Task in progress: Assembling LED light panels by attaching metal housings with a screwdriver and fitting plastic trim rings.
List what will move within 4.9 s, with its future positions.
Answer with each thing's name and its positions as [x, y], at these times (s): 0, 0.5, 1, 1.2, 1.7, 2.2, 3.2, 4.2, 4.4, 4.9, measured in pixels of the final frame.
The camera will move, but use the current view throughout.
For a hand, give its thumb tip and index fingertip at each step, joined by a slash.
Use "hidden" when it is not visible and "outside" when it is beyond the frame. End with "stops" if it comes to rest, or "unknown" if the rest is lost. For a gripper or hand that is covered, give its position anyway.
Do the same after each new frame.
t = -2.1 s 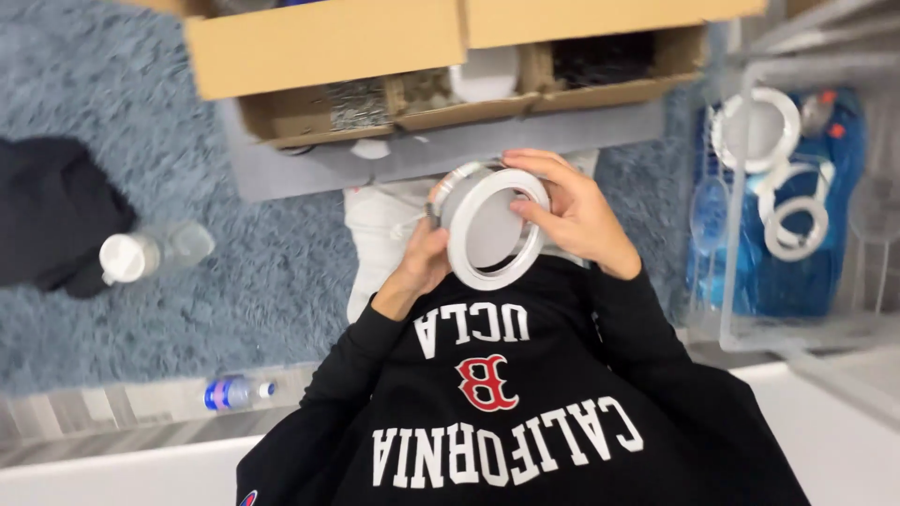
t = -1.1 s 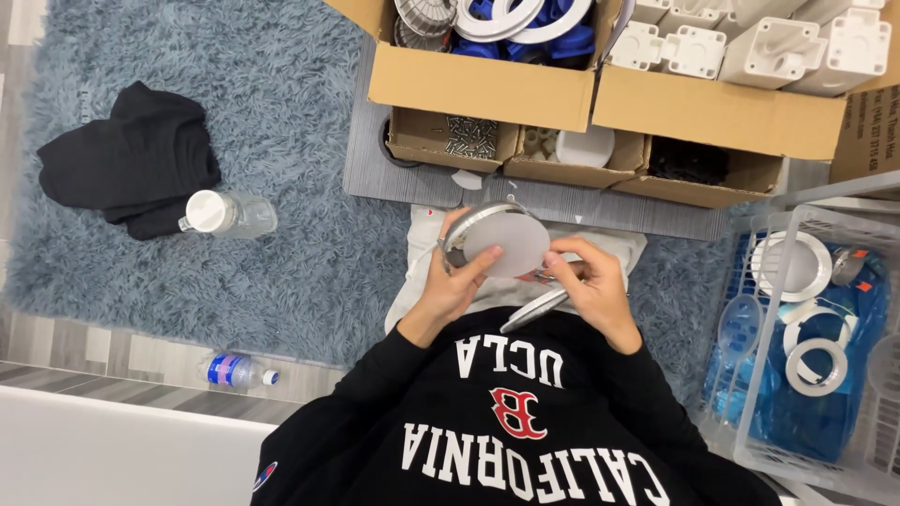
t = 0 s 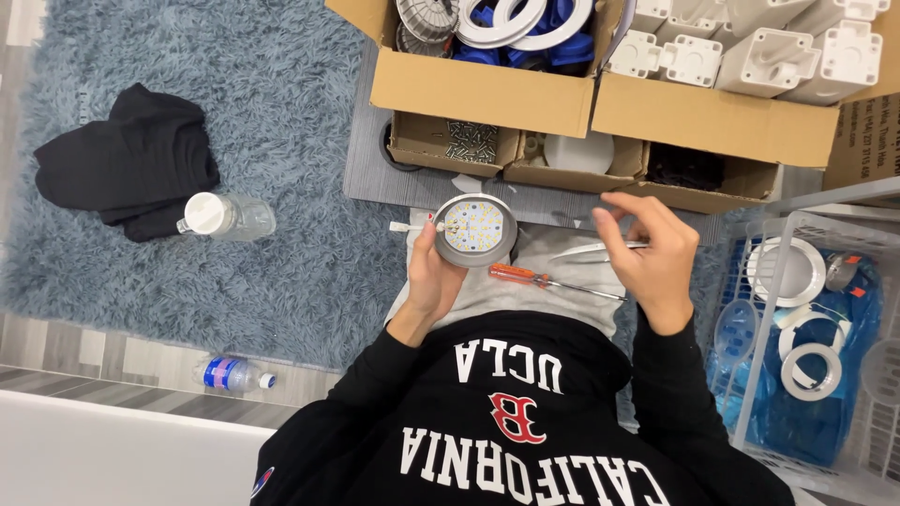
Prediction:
white plastic trim ring: [593, 249] [521, 304] [538, 299] [563, 274] [568, 248] [553, 259] [552, 264] [551, 256] [527, 194] [527, 13]
round metal LED housing: [475, 229] [471, 234] [484, 207] [488, 206] [494, 210] [526, 235] stops
left hand: [424, 226]/[458, 206] [417, 220]/[452, 209] [453, 224]/[458, 199] [480, 240]/[468, 201] [486, 254]/[440, 202] [463, 242]/[423, 203] [509, 269]/[519, 271] [501, 263]/[507, 261] [502, 211]/[501, 180] [511, 39]/[506, 21]
right hand: [600, 208]/[604, 195] [537, 266]/[532, 265] [564, 275]/[560, 257] [592, 269]/[594, 253] [602, 260]/[607, 250] [594, 280]/[601, 276] [583, 268]/[589, 263] [588, 269]/[604, 250] [585, 266]/[600, 233] [531, 296]/[530, 276]

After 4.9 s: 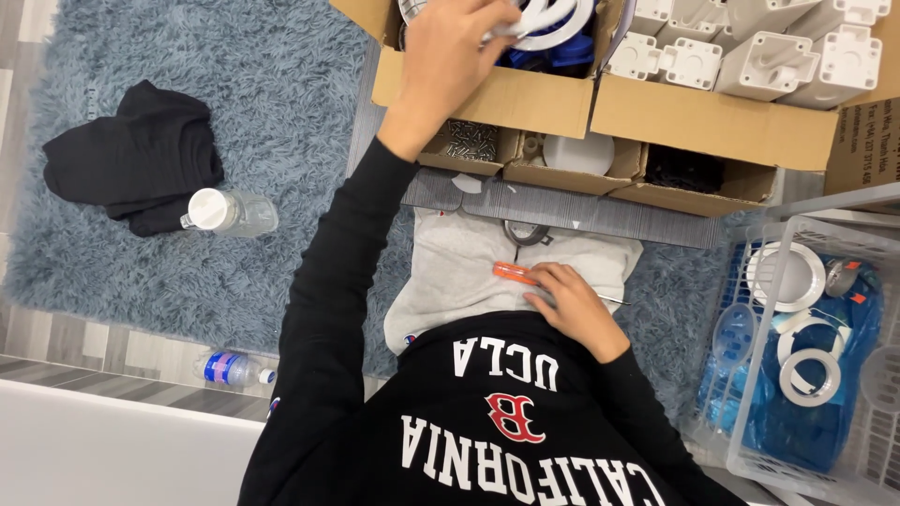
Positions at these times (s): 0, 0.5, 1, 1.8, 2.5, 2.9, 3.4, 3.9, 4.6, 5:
white plastic trim ring: [532, 11] [505, 29] stops
round metal LED housing: [526, 232] [526, 232] [525, 228] [515, 262] [510, 290] [521, 218] [544, 209] [547, 206] [529, 218] [529, 219]
orange-handled screwdriver: [529, 277] [528, 272] [562, 274] [601, 282] [625, 271] [694, 247] [643, 198] [641, 193] [610, 203] [610, 207]
left hand: [515, 37]/[510, 19] [516, 277]/[526, 253] [512, 261]/[518, 219] [509, 281]/[504, 270] [526, 339]/[497, 302] [533, 282]/[499, 259] [557, 267]/[523, 243] [558, 262]/[524, 233] [552, 257]/[519, 226] [552, 257]/[519, 227]
right hand: [529, 296]/[529, 275] [533, 285]/[530, 265] [567, 291]/[569, 270] [597, 299]/[601, 278] [647, 283]/[700, 239] [731, 265]/[773, 238] [663, 222]/[760, 206] [656, 217]/[743, 196] [613, 211]/[681, 179] [612, 217]/[683, 180]

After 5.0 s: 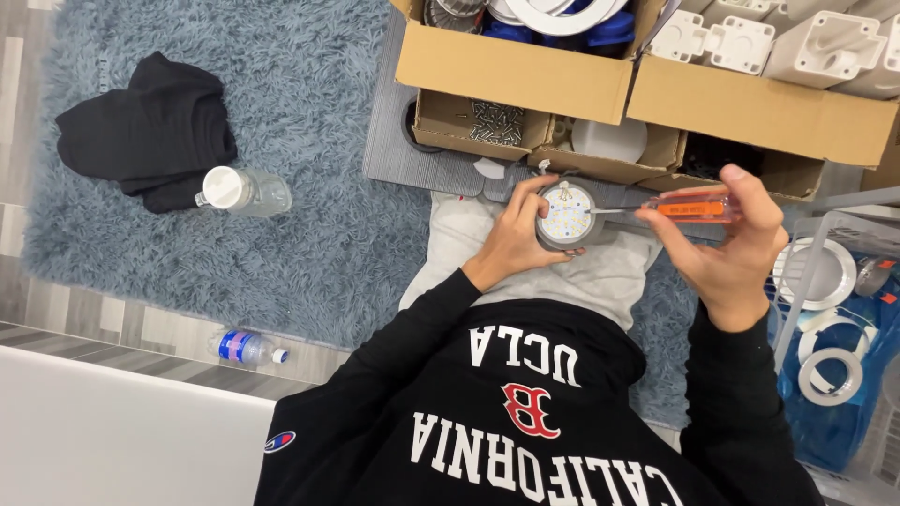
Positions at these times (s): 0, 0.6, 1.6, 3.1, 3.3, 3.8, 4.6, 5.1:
orange-handled screwdriver: [668, 209] [664, 209] [673, 203] [624, 185] [618, 180] [624, 185] [624, 192] [651, 187]
right hand: [646, 211]/[732, 175] [649, 219]/[723, 181] [657, 213]/[733, 183] [624, 202]/[660, 167] [599, 183]/[649, 143] [605, 187]/[659, 142] [600, 193]/[653, 141] [638, 199]/[706, 165]

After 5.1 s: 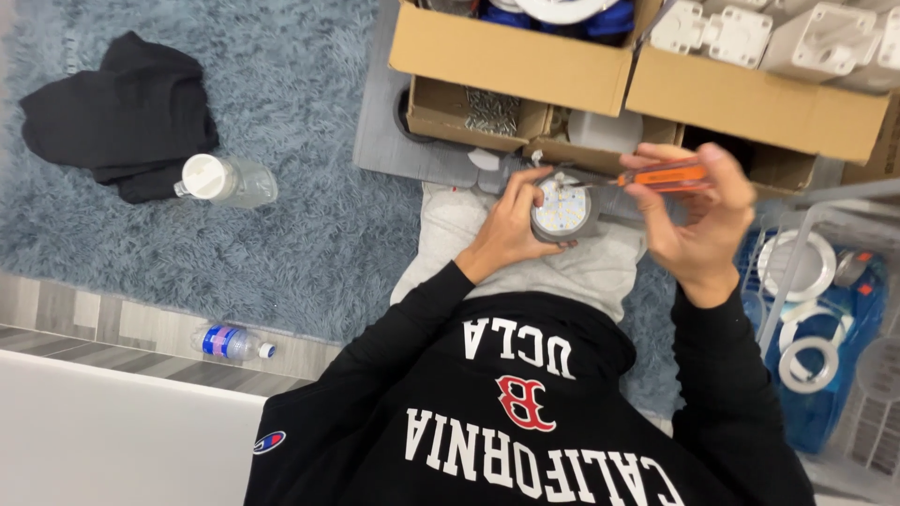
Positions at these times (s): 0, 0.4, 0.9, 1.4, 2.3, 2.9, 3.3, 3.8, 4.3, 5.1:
orange-handled screwdriver: [647, 177] [676, 227] [660, 233] [653, 233] [624, 239] [634, 244] [668, 218] [644, 216] [641, 217] [603, 233]
right hand: [632, 189]/[703, 154] [665, 226]/[758, 215] [642, 236]/[726, 220] [637, 237]/[719, 218] [617, 252]/[658, 227] [610, 246]/[675, 217] [653, 218]/[742, 205] [636, 217]/[720, 199] [630, 220]/[710, 201] [584, 234]/[630, 210]

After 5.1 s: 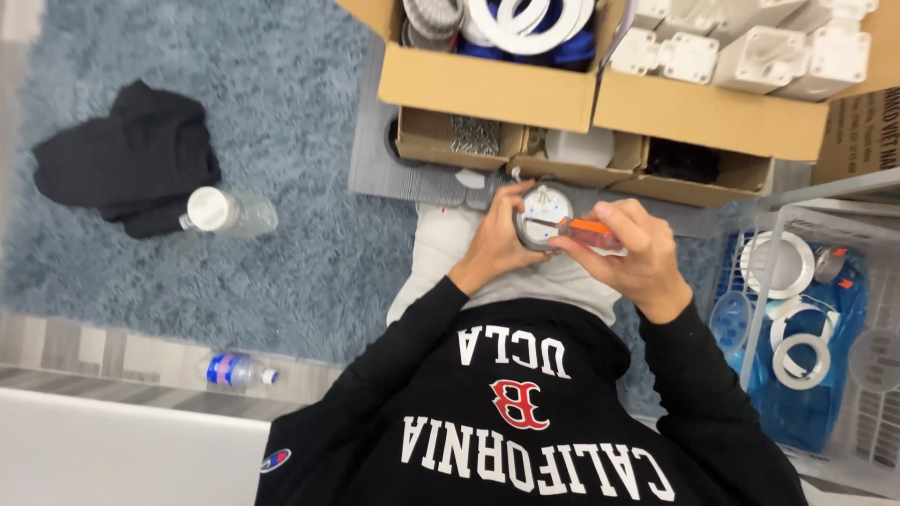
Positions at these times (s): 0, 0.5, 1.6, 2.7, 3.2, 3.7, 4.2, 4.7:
round metal LED housing: [543, 216] [537, 209] [538, 214] [538, 218] [531, 233] [535, 230] [547, 213] [555, 218]
orange-handled screwdriver: [579, 229] [568, 209] [565, 222] [648, 224] [625, 245] [604, 251] [622, 244] [620, 257]
left hand: [550, 248]/[520, 211] [545, 250]/[518, 210] [545, 253]/[517, 215] [547, 255]/[519, 215] [495, 241]/[524, 224] [483, 226]/[518, 193] [521, 236]/[513, 196] [526, 242]/[523, 211]
right hand: [564, 234]/[600, 204] [558, 221]/[593, 187] [554, 233]/[582, 194] [658, 213]/[713, 168] [588, 245]/[603, 203] [560, 271]/[582, 246] [577, 237]/[611, 250] [576, 242]/[606, 251]

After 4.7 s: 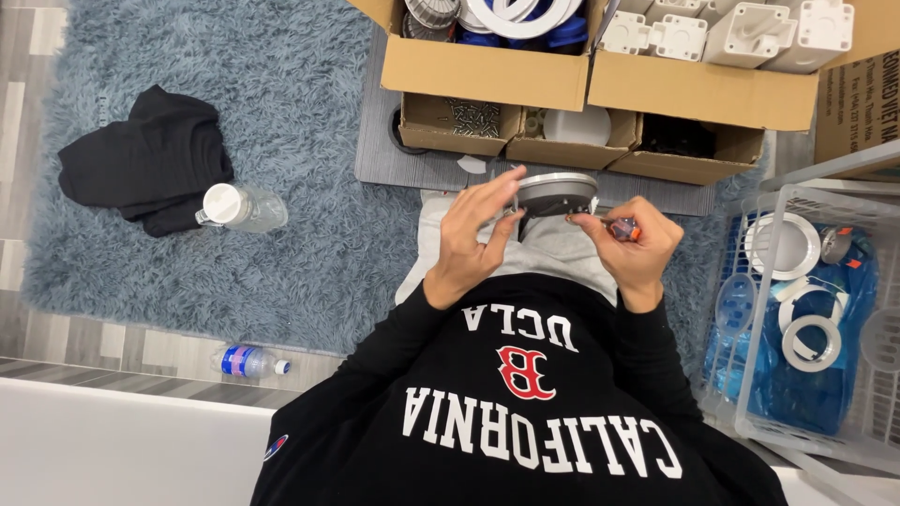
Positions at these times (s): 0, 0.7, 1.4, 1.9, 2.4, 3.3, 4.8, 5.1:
round metal LED housing: [555, 194] [545, 226] [527, 199] [461, 104] [399, 17] outside stops
orange-handled screwdriver: [622, 228] [625, 248] [601, 241] [544, 242] [528, 254] [543, 238] hidden hidden
round downlight with white rim: [782, 246] [782, 246] [782, 246] [782, 246] [782, 246] [773, 248] [576, 227] [585, 220]
left hand: [524, 210]/[520, 176] [509, 240]/[513, 214] [497, 194]/[508, 164] unknown
right hand: [576, 212]/[607, 221] [572, 236]/[592, 213] [554, 243]/[572, 209] [527, 253]/[534, 230] [530, 264]/[534, 252] [797, 254]/[815, 266] [636, 243]/[607, 193] [624, 276]/[623, 173]

